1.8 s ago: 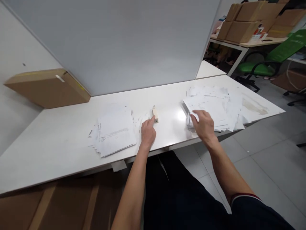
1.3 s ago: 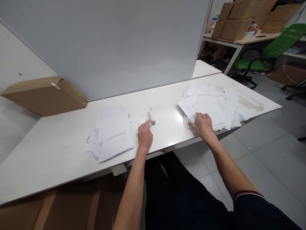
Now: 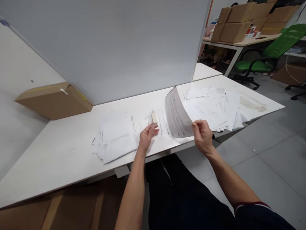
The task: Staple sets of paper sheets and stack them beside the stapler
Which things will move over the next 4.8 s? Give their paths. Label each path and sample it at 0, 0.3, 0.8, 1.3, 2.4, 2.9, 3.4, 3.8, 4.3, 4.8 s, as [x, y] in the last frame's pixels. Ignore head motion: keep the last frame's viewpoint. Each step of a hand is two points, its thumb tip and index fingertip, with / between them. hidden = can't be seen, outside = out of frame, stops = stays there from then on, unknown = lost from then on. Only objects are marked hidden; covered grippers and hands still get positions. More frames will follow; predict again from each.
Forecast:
set of paper sheets printed with lines and dark marks: [176, 116] [164, 135] [155, 134] [157, 134] [157, 131] [156, 124] [155, 125] [156, 128] [159, 123] [171, 144]
left hand: [154, 128]/[154, 123] [149, 128]/[156, 125] [139, 128]/[137, 124] [139, 128]/[136, 124] [144, 125]/[141, 120] [144, 128]/[143, 123] [148, 132]/[136, 123] [151, 134]/[151, 130] [139, 130]/[139, 127] [148, 130]/[149, 123]
right hand: [195, 124]/[194, 126] [179, 136]/[178, 137] [169, 150]/[169, 133] [196, 126]/[192, 124] [169, 125]/[167, 124] [168, 128]/[165, 124] [175, 118]/[172, 122] [172, 121]/[168, 123] [171, 119]/[170, 121] [177, 140]/[175, 140]

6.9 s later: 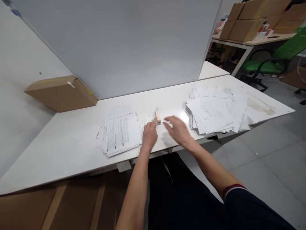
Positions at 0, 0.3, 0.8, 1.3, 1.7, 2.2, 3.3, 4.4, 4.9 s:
set of mostly blank paper sheets: [206, 109] [205, 109] [188, 109] [173, 128] [168, 131] [167, 131] [172, 130] [165, 122] [166, 120]
right hand: [164, 122]/[163, 119] [196, 118]/[199, 114] [200, 114]/[196, 117] [184, 124]/[184, 130] [192, 113]/[196, 109] [196, 113]/[194, 118] [184, 112]/[183, 117] [176, 122]/[173, 119] [184, 117]/[179, 119]

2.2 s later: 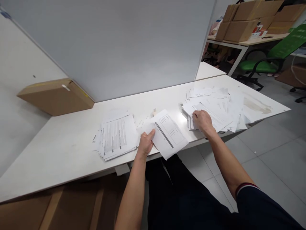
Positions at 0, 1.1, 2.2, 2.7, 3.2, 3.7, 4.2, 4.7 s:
set of mostly blank paper sheets: [165, 134] [170, 132] [162, 124] [163, 122] [160, 127] [161, 127] [178, 141] [176, 137]
left hand: [156, 129]/[156, 126] [150, 126]/[156, 127] [151, 129]/[151, 130] [151, 131]/[140, 122] [151, 131]/[153, 131] [152, 132]/[153, 130] [149, 130]/[150, 121] [151, 130]/[155, 120]
right hand: [194, 114]/[192, 119] [181, 114]/[181, 118] [173, 124]/[170, 121] [182, 119]/[177, 121] [172, 123]/[173, 124] [176, 124]/[175, 125] [180, 135]/[180, 136] [180, 133]/[180, 135]

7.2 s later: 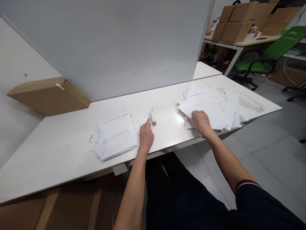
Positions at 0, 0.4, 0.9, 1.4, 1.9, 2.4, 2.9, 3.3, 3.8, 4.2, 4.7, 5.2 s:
set of paper sheets with table and oval stamp: [198, 110] [196, 108] [161, 127] [160, 125] [158, 124] [160, 125] [156, 111] [155, 118] [157, 118] [157, 120] [159, 118] [159, 123]
left hand: [149, 129]/[150, 118] [150, 128]/[150, 119] [151, 130]/[153, 126] [151, 128]/[152, 124] [150, 126]/[150, 123] [150, 126]/[152, 124] [145, 120]/[146, 118] [145, 126]/[145, 124] [146, 127]/[146, 125] [147, 127]/[148, 128] [148, 128]/[136, 121] [152, 129]/[152, 128]
right hand: [189, 118]/[192, 118] [193, 113]/[193, 116] [177, 124]/[176, 130] [189, 112]/[190, 114] [220, 94]/[210, 99] [168, 111]/[169, 114] [172, 112]/[171, 114] [168, 119]/[166, 118] [169, 119]/[168, 120] [168, 123]/[166, 121] [173, 114]/[174, 116] [171, 121]/[172, 122]

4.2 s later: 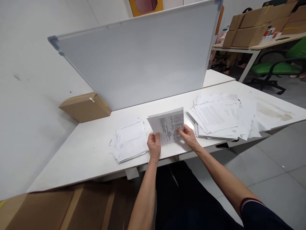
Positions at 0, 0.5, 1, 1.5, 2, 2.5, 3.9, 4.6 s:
set of paper sheets with table and oval stamp: [167, 127] [169, 125] [169, 130] [182, 150] [184, 143] [182, 142] [129, 142] [129, 142]
set of paper sheets with dense text: [215, 116] [215, 116] [215, 116] [215, 116] [215, 116] [215, 116] [215, 116] [207, 113]
left hand: [158, 134]/[158, 134] [159, 134]/[148, 127] [163, 136]/[162, 135] [161, 135]/[161, 135] [159, 134]/[163, 126] stops
right hand: [178, 130]/[176, 128] [181, 122]/[182, 124] [180, 128]/[181, 129] [185, 143]/[185, 146] [188, 141]/[188, 143] [186, 139]/[185, 141] unknown

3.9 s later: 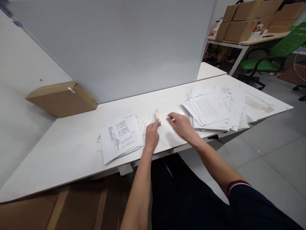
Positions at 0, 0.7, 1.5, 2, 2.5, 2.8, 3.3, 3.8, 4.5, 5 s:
set of paper sheets with dense text: [208, 109] [202, 106] [166, 131] [163, 129] [163, 129] [166, 129] [163, 132] [161, 117] [163, 115] [167, 125]
left hand: [155, 129]/[158, 120] [154, 129]/[157, 120] [155, 128]/[158, 124] [155, 127]/[154, 120] [155, 127]/[155, 122] [155, 127]/[156, 124] [152, 125]/[157, 125] [150, 123]/[151, 120] [150, 127]/[143, 120] [155, 132]/[155, 130]

